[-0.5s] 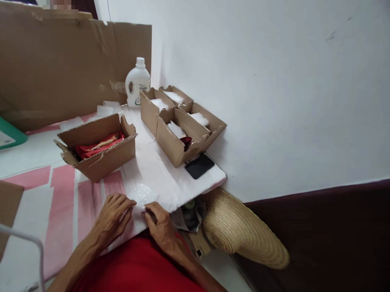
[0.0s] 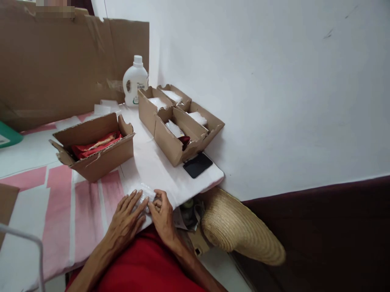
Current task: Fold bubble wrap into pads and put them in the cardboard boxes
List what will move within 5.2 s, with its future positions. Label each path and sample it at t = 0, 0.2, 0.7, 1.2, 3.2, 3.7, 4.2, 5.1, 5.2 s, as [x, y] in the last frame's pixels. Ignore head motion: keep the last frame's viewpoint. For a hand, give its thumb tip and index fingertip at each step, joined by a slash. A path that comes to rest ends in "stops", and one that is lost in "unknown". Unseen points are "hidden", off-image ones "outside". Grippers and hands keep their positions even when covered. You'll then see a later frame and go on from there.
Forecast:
small folded bubble wrap pad: [146, 198] [147, 199] [144, 197] [119, 130] [135, 109] stops
cardboard box with red packets: [96, 150] [96, 150] [96, 150] [96, 150] [99, 141] [135, 118] [139, 111] [131, 111] [131, 111]
left hand: [140, 214]/[147, 200] [144, 216]/[150, 199] [143, 219]/[147, 199] [99, 188]/[96, 175] [90, 158]/[87, 157] unknown
right hand: [151, 203]/[152, 193] [154, 202]/[155, 191] [151, 195]/[151, 197] [104, 124]/[107, 119] [127, 161]/[140, 144] [140, 155]/[147, 141] [141, 148]/[146, 135] [129, 144]/[128, 140] [125, 141]/[123, 141]

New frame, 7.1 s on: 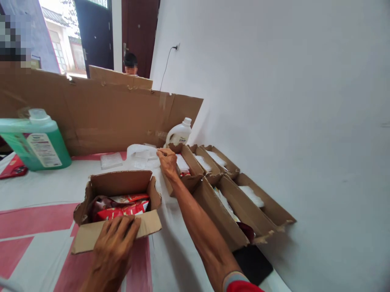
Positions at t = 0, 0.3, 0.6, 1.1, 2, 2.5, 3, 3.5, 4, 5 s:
long bubble wrap sheet: [143, 156] [174, 163] [229, 261] outside outside outside outside outside outside outside
left hand: [125, 232]/[138, 220] [139, 245]/[144, 228] outside/[171, 266] outside outside outside outside outside outside outside
right hand: [160, 151]/[156, 150] [201, 148]/[197, 150] [274, 230]/[268, 235] outside outside outside [194, 287]/outside [196, 272]/[200, 276] outside/[174, 281] outside/[191, 262]

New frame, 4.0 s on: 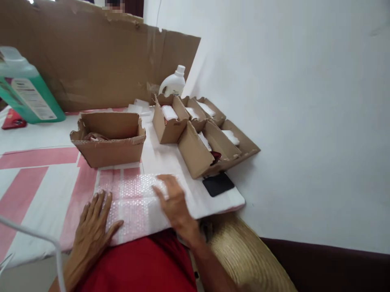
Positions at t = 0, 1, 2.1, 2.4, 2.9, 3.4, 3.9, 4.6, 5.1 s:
long bubble wrap sheet: [134, 207] [131, 207] [132, 199] [132, 199] [132, 198] [132, 197] [136, 194] [133, 193] [139, 193]
left hand: [119, 218]/[111, 195] [105, 240]/[96, 212] [87, 217]/[83, 219] [89, 214]/[84, 218] [90, 212]/[84, 210] [139, 220]/[142, 201] [143, 224]/[143, 201] [138, 218]/[143, 199] [125, 218]/[129, 202]
right hand: [156, 186]/[156, 179] [167, 206]/[174, 178] [179, 199]/[179, 202] [178, 194]/[179, 202] [175, 187]/[180, 199] [177, 189]/[180, 199] [189, 191]/[187, 195] [164, 209]/[180, 188] [128, 220]/[130, 201]

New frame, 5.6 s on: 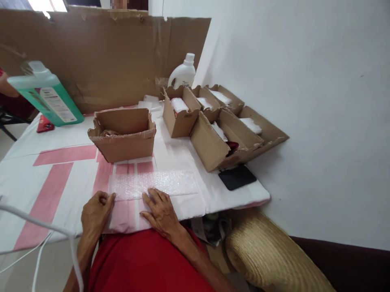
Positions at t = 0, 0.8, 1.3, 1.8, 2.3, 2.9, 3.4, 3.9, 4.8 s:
long bubble wrap sheet: [155, 185] [168, 179] [168, 178] [169, 177] [162, 180] [159, 190] [163, 195] [159, 196] [148, 175]
left hand: [115, 193]/[109, 201] [162, 186]/[159, 189] [167, 186]/[163, 186] [155, 186]/[156, 181] [151, 190]/[142, 192] [154, 207]/[156, 193] [156, 215]/[166, 202] [153, 208]/[156, 193] [140, 186]/[140, 184]
right hand: [140, 214]/[143, 194] [145, 211]/[141, 197] [145, 212]/[142, 205] [160, 196]/[158, 188] [154, 202]/[156, 192] [159, 205]/[163, 204] [177, 202]/[177, 190] [165, 192]/[165, 178] [159, 183]/[155, 156]

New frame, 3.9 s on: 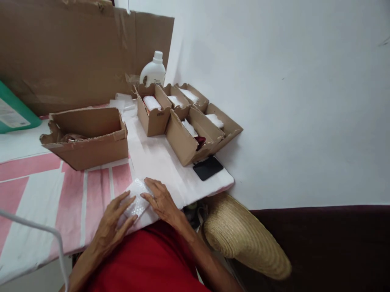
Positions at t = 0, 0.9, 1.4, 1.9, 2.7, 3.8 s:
cardboard box with red and brown packets: [87, 139] [87, 139] [87, 139] [85, 140] [71, 147] [160, 145]
long bubble wrap sheet: [136, 200] [117, 181] [84, 117] [87, 134] [74, 138] [74, 138]
left hand: [131, 213]/[133, 196] [110, 194]/[110, 192] [55, 166]/[54, 153] [45, 152]/[52, 153] [31, 171]/[44, 159] unknown
right hand: [143, 194]/[142, 179] [130, 188]/[126, 159] [96, 114]/[107, 118] [99, 135]/[103, 127] [95, 159]/[101, 144] [163, 185]/[177, 162]

